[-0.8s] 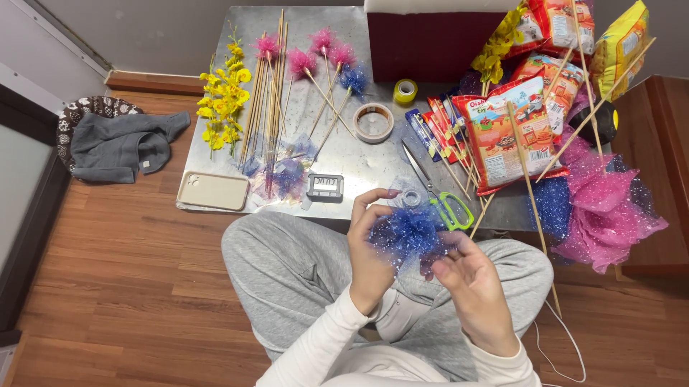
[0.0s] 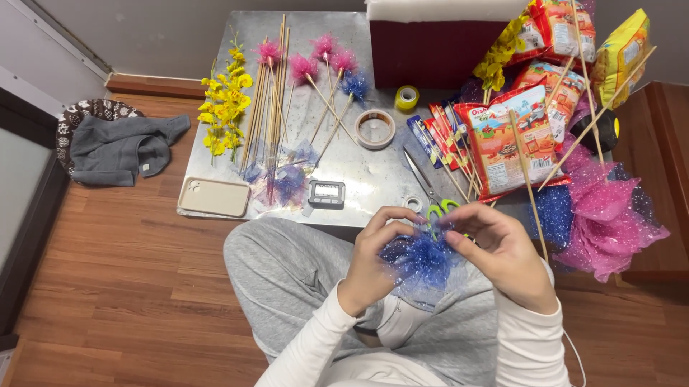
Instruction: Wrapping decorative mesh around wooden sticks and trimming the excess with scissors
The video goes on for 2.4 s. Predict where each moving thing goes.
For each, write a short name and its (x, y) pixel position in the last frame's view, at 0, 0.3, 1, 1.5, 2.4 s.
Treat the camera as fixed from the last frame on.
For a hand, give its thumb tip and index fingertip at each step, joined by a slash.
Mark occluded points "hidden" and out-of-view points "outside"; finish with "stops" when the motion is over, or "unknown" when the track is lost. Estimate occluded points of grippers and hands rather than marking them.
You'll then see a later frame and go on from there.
blue glitter mesh pom-pom on a stick: (420, 259) (427, 254) (428, 253) (437, 255) (456, 241)
left hand: (424, 251)/(420, 237) (422, 250)/(420, 237) (426, 262)/(427, 236) (432, 260)/(429, 244) (420, 200)/(438, 207)
right hand: (446, 241)/(441, 219) (460, 241)/(453, 214) (467, 234)/(474, 197) (432, 266)/(429, 249) (444, 241)/(442, 243)

